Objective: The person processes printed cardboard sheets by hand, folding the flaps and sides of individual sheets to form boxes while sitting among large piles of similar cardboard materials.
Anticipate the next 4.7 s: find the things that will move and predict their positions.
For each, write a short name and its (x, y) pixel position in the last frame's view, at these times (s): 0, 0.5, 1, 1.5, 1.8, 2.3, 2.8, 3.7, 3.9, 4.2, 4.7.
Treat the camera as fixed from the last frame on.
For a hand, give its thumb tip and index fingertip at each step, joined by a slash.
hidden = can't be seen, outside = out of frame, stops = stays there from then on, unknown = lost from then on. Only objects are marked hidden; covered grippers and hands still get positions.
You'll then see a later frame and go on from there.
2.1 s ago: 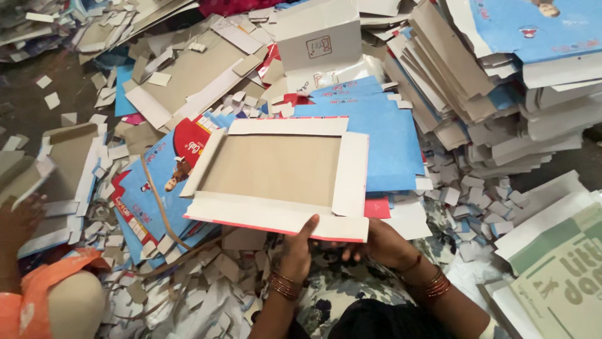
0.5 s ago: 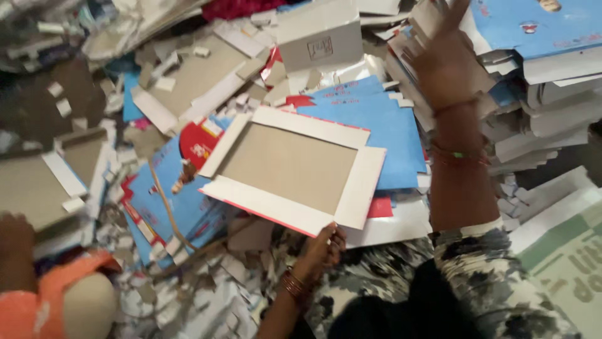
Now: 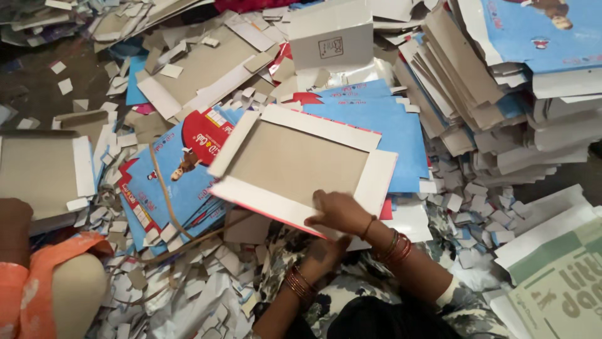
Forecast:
red Terri Kidz cardboard sheet: (301, 171) (292, 162) (232, 151) (310, 160) (310, 186) (344, 192) (348, 151) (358, 170) (359, 177) (480, 125) outside
left hand: (347, 237)/(341, 249) (331, 233)/(344, 243) (332, 230)/(330, 221) (218, 197)/(239, 182) (219, 203)/(248, 184) (265, 205)/(254, 191) (264, 203)/(267, 194) (236, 134)/(254, 139) (221, 141)/(219, 126) (222, 147)/(228, 134) (251, 178)/(256, 166)
right hand: (306, 226)/(312, 198) (303, 236)/(315, 210) (310, 241)/(313, 222) (415, 167)/(438, 169) (416, 167)/(430, 167) (443, 186)/(449, 167) (468, 203)/(431, 171) (469, 211)/(449, 189) (480, 207)/(456, 191) outside outside

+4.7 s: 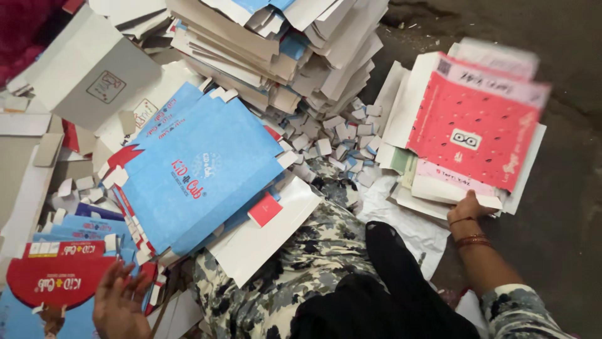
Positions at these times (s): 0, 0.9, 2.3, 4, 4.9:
red Terri Kidz cardboard sheet: (473, 124) (394, 192) stops
plain blue Kid Cub cardboard sheet: (199, 171) (199, 171) (199, 171) (141, 214) (152, 237)
left hand: (118, 281)/(116, 265) (128, 293)/(103, 296) (128, 272)/(82, 271) (210, 272)/(205, 267) (213, 257)/(226, 263)
right hand: (476, 183)/(508, 190) (291, 178)/(289, 171) (211, 249)/(187, 221) (235, 244)/(236, 254) (255, 293)/(246, 287)

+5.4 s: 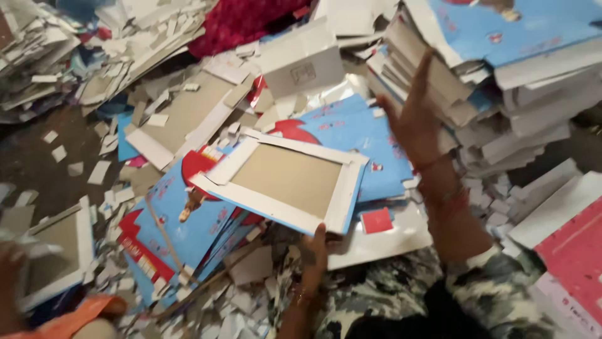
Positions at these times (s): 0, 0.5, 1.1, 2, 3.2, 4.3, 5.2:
plain blue Kid Cub cardboard sheet: (284, 181) (318, 195) (295, 165) (305, 182) (308, 175) (279, 146) (266, 152)
left hand: (320, 223)/(327, 230) (259, 213)/(252, 201) (300, 219)/(306, 204) (332, 216)/(342, 217) (256, 293)/(258, 288) (299, 211)/(314, 224) (300, 207)/(301, 209)
right hand: (382, 113)/(424, 75) (423, 161)/(380, 165) (343, 229)/(340, 239) (349, 91)/(354, 63) (371, 145)/(363, 135) (327, 213)/(327, 229) (344, 101)/(344, 81)

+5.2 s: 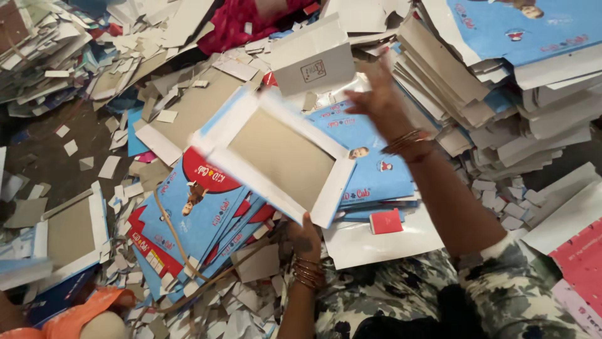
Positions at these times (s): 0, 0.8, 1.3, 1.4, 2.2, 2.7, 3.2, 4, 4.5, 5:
plain blue Kid Cub cardboard sheet: (275, 155) (306, 175) (303, 184) (309, 183) (230, 206) (287, 165) (326, 196) (304, 188) (300, 233) (322, 239)
left hand: (308, 210)/(308, 212) (323, 213)/(320, 205) (306, 215)/(308, 208) (309, 215)/(309, 208) (254, 220)/(246, 213) (256, 231)/(271, 210) (266, 217)/(255, 217) (276, 226)/(265, 210) (178, 282)/(216, 235) (260, 271)/(250, 253)
right hand: (352, 105)/(353, 85) (341, 207)/(340, 203) (328, 238)/(332, 245) (333, 240)/(339, 247) (344, 261)/(347, 254) (391, 165)/(358, 162) (384, 193)/(365, 186) (376, 192)/(369, 180) (400, 194)/(400, 189) (415, 193)/(413, 184)

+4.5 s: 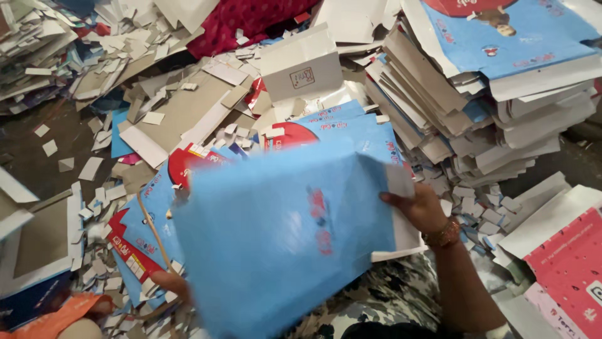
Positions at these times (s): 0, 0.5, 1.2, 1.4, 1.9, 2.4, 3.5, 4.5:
plain blue Kid Cub cardboard sheet: (287, 235) (308, 243) (282, 165) (295, 154) (323, 182) (326, 177) (508, 78) (513, 52)
left hand: (160, 286)/(202, 237) (245, 275)/(236, 257) (215, 241)/(190, 240) (275, 236)/(261, 229) (250, 233)/(274, 218) (280, 235)/(261, 223) (315, 241)/(319, 233) (330, 244)/(335, 238)
right hand: (384, 198)/(384, 193) (398, 197)/(396, 189) (443, 177)/(402, 157) (374, 202)/(345, 187) (368, 206)/(370, 201) (388, 191)/(386, 189) (599, 85)/outside (540, 101)/(527, 107)

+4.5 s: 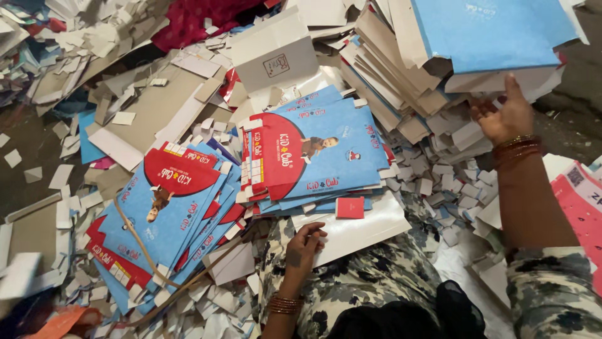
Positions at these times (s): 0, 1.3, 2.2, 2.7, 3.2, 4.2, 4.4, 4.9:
blue and red Kid Cub sheet with boy picture: (312, 153) (312, 153) (317, 180) (313, 113) (296, 170) (298, 175) (288, 175) (296, 179)
left hand: (318, 232)/(323, 226) (356, 219)/(360, 205) (311, 218)/(306, 213) (221, 219)/(235, 215) (261, 226)/(262, 203) (306, 221)/(303, 215) (315, 226)/(308, 219) (320, 227)/(312, 243)
right hand: (514, 78)/(502, 85) (318, 270)/(293, 240) (351, 221)/(344, 208) (418, 173)/(419, 168) (359, 178)/(366, 163) (327, 234)/(320, 215) (313, 242)/(316, 215) (355, 194)/(369, 169)

